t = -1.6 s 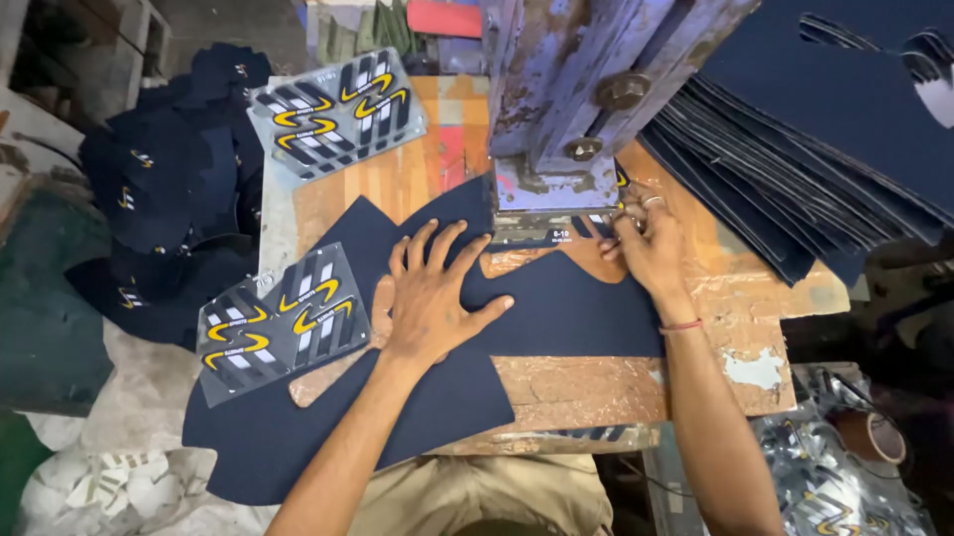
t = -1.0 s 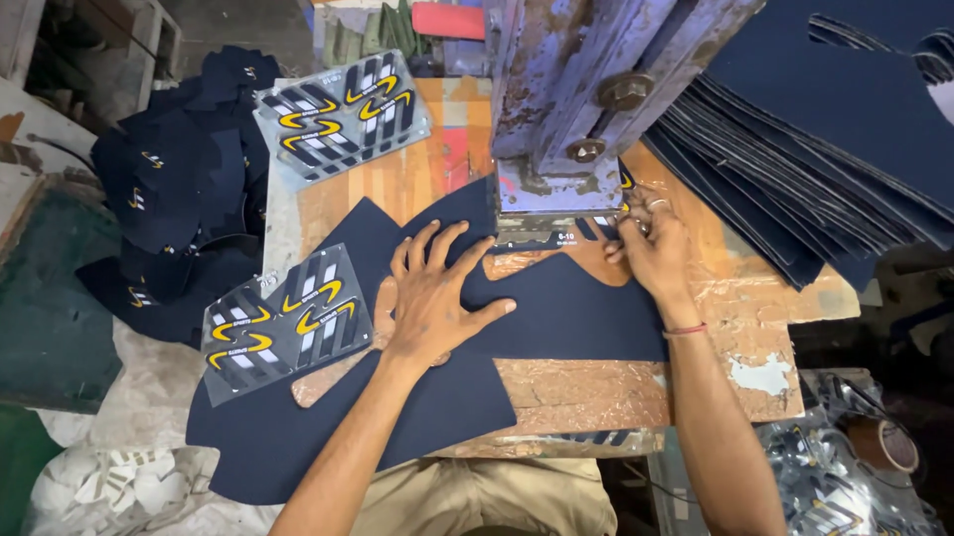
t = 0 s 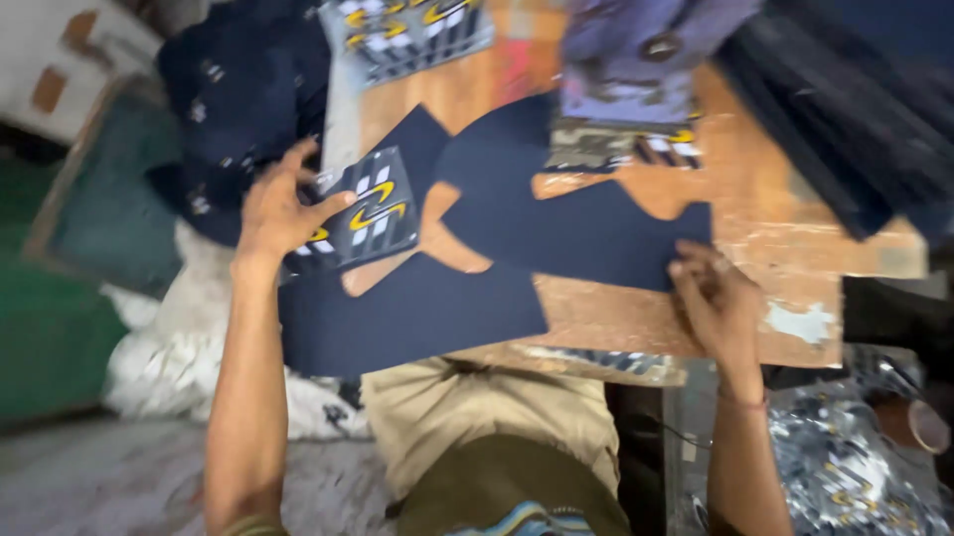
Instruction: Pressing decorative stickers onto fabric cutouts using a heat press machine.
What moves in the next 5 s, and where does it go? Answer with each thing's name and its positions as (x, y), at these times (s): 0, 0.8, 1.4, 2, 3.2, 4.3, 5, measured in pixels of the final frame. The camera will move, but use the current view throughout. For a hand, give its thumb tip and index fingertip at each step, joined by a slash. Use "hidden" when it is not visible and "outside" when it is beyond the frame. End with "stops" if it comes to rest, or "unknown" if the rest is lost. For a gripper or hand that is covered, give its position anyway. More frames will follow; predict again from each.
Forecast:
navy fabric cutout: (328, 320) (338, 350) (273, 347) (172, 119) hidden hidden hidden
navy fabric cutout: (544, 231) (544, 231) (544, 231) (544, 231) (411, 285) (310, 319) (310, 319)
clear sticker sheet with yellow logos: (355, 213) (327, 477) (740, 273) (751, 287) (825, 323) (825, 323) (807, 347)
clear sticker sheet with yellow logos: (648, 149) (648, 149) (648, 149) (648, 149) (463, 159) (369, 202) (369, 202)
left hand: (358, 192)/(316, 139) (364, 481)/(362, 475) (233, 278)/(207, 253) (470, 289)/(462, 248) (396, 167)/(363, 151) (551, 172)/(532, 88) (540, 203)/(532, 147)
right hand: (689, 260)/(694, 245) (396, 216)/(372, 176) (764, 239)/(820, 199) (720, 299)/(726, 304) outside (629, 192)/(660, 142) (833, 377)/(830, 395)

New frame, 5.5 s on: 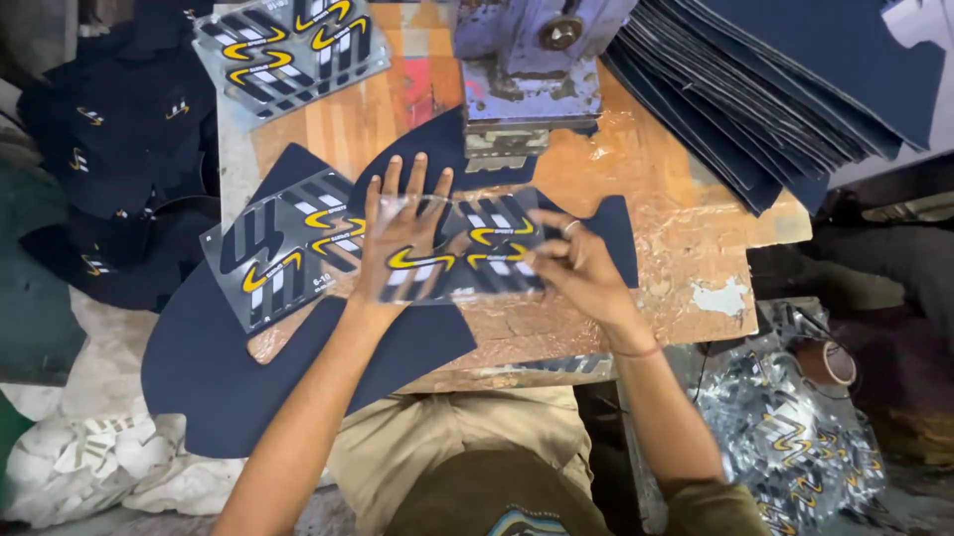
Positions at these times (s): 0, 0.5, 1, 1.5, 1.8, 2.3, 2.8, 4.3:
navy fabric cutout: (246, 387) (246, 387) (246, 387) (246, 387) (246, 387) (295, 433) (397, 383) (69, 148)
clear sticker sheet with yellow logos: (459, 246) (553, 152) (550, 154) (559, 154) (561, 150) (548, 154) stops
clear sticker sheet with yellow logos: (286, 250) (286, 250) (286, 250) (286, 250) (286, 250) (250, 324) (417, 263) (793, 423)
left hand: (465, 231)/(447, 166) (480, 225)/(458, 164) (483, 222)/(462, 155) (487, 223)/(465, 157) (481, 227)/(465, 160) (203, 331)/(182, 326) (393, 208)/(396, 186) (270, 72)/(261, 66)
right hand: (532, 263)/(530, 221) (591, 136)/(600, 112) (601, 131)/(613, 104) (605, 132)/(614, 106) (611, 134)/(622, 107) (569, 322)/(587, 263) (461, 226)/(450, 213) (804, 347)/(816, 330)

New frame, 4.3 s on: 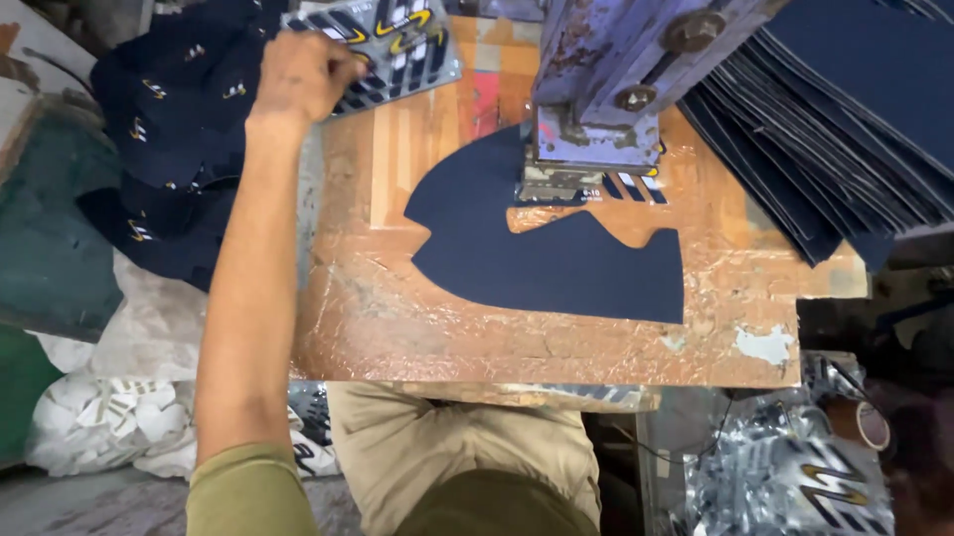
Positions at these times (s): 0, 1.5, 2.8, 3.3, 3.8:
navy fabric cutout: (529, 265) (369, 331) (394, 301) stops
navy fabric cutout: hidden (863, 79) (820, 73) (851, 35) hidden
clear sticker sheet with yellow logos: (611, 185) (428, 206) (362, 223) stops
clear sticker sheet with yellow logos: (380, 52) (721, 324) stops
left hand: (359, 68)/(352, 62) (358, 216)/(328, 205) unknown
right hand: (833, 409)/(847, 394) (881, 97)/(881, 71) (862, 79)/(850, 66) (855, 90)/(860, 57) unknown

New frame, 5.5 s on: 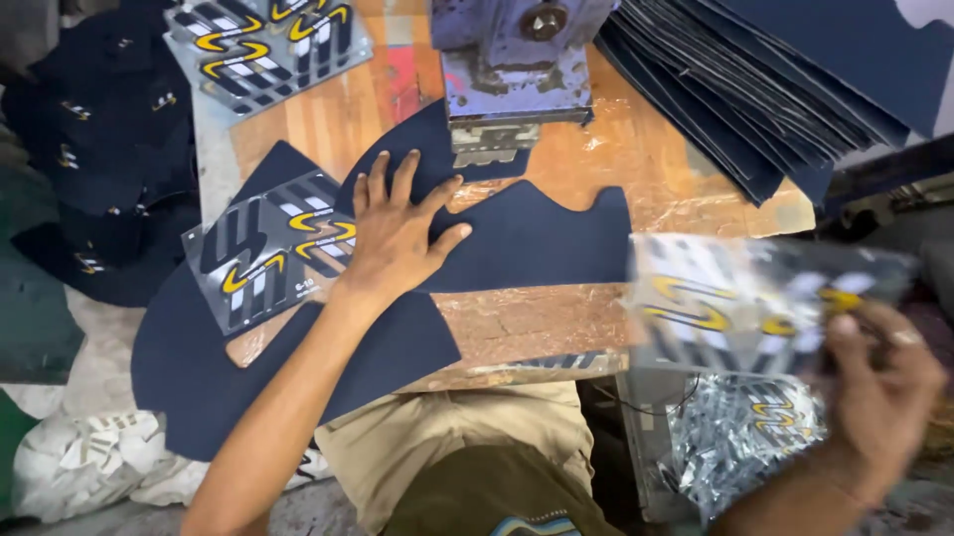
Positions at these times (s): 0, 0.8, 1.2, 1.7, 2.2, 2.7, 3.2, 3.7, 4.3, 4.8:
navy fabric cutout: (216, 387) (216, 387) (216, 387) (216, 387) (216, 387) (297, 394) (414, 403) (423, 363) (72, 190) (72, 190)
clear sticker sheet with yellow logos: (273, 250) (273, 250) (273, 250) (273, 250) (273, 250) (257, 299) (426, 279) (540, 388) (595, 247) (779, 423)
clear sticker sheet with yellow logos: (760, 305) (448, 117) (445, 112) (445, 111) (443, 112) (431, 124) stops
left hand: (467, 231)/(458, 183) (477, 234)/(443, 165) (480, 232)/(449, 164) (481, 229)/(451, 159) (473, 229)/(448, 160) (209, 313)/(182, 290) (420, 231)/(404, 186) (442, 287)/(401, 220) (243, 221)/(200, 187) (281, 85)/(271, 63)
right hand: (837, 320)/(840, 316) (536, 159)/(545, 146) (540, 157)/(548, 137) (541, 154)/(551, 132) (550, 165)/(555, 139) (559, 325)/(575, 267) (476, 240)/(474, 222) (572, 393)/(573, 377) (659, 258)/(668, 253) (846, 377)/(856, 368)

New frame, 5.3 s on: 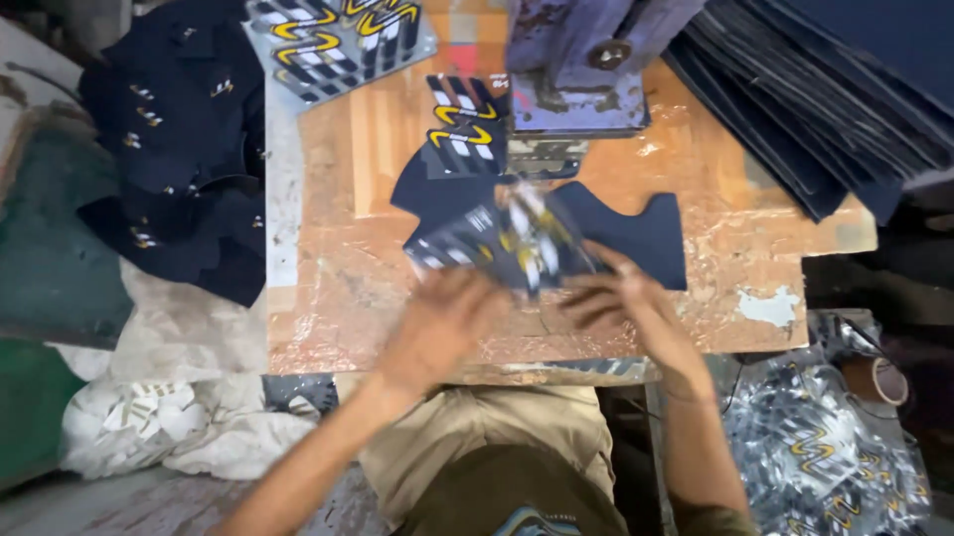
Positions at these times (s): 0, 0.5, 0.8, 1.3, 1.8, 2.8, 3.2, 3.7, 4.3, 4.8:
navy fabric cutout: (581, 231) (530, 234) (521, 245) (352, 345) (304, 349) stops
navy fabric cutout: hidden hidden (863, 17) outside (551, 326) (531, 249) (535, 238) stops
clear sticker sheet with yellow logos: (477, 127) (486, 118) (467, 124) (303, 235) stops
clear sticker sheet with yellow logos: (504, 246) (748, 277) (748, 277) (748, 277) (748, 277) (804, 336) (497, 245) (491, 127) (492, 119) (488, 119)
left hand: (483, 317)/(491, 289) (470, 142)/(426, 95) (434, 157)/(418, 142) (329, 262)/(294, 217) (534, 283)/(492, 195) (505, 224)/(493, 168) (511, 229)/(497, 166) stops
right hand: (625, 282)/(592, 250) (811, 268)/(836, 252) (907, 48)/(929, 3) outside (625, 279)/(643, 228) (857, 346)/(858, 344) (584, 268)/(577, 228) (583, 169)/(589, 157) (589, 166)/(597, 144) (588, 169)/(595, 146)

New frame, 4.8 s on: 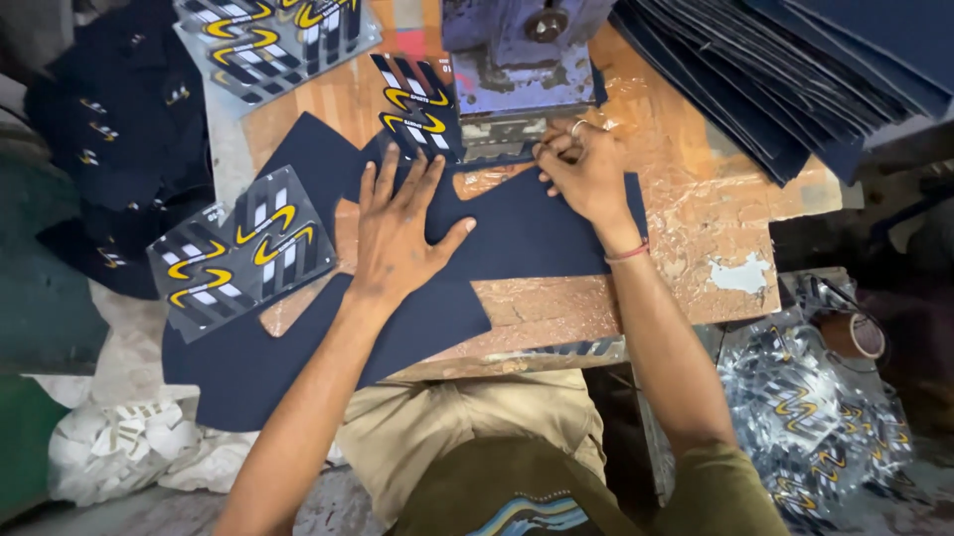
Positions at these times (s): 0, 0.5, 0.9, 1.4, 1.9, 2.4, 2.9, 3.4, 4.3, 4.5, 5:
navy fabric cutout: (256, 365) (323, 382) (300, 400) (345, 346) (262, 393) (342, 377) (46, 255) (46, 255) hidden hidden hidden
navy fabric cutout: (504, 231) (504, 231) (504, 231) (504, 231) (504, 231) (504, 231) (504, 231) (463, 228) (292, 340) (285, 331) (285, 331)
navy fabric cutout: hidden hidden hidden hidden hidden hidden hidden hidden outside (619, 79) (490, 290)
clear sticker sheet with yellow logos: (241, 253) (287, 279) (272, 321) (293, 367) (330, 371) (581, 288) (616, 276) (652, 263) (728, 245) stops
clear sticker sheet with yellow logos: (432, 107) (421, 120) (421, 120) (421, 120) (421, 120) (421, 120) (421, 120) (418, 114) (231, 258) stops
left hand: (468, 222)/(436, 158) (285, 266)/(235, 252) (290, 281)/(283, 279) (352, 397)/(340, 395) (270, 251)/(287, 240) (298, 341)/(216, 296) (179, 309)/(145, 299) (380, 128)/(318, 81) (287, 271)/(205, 216) (350, 226)/(344, 165) (478, 237)/(426, 148)
right hand: (539, 151)/(545, 126) (547, 273)/(547, 258) (317, 234)/(277, 198) (310, 255)/(282, 224) (364, 353)/(355, 350) (648, 265)/(650, 266) (729, 270)/(737, 226) (634, 286)/(646, 270) outside (679, 248)/(664, 229) (563, 228)/(575, 168)

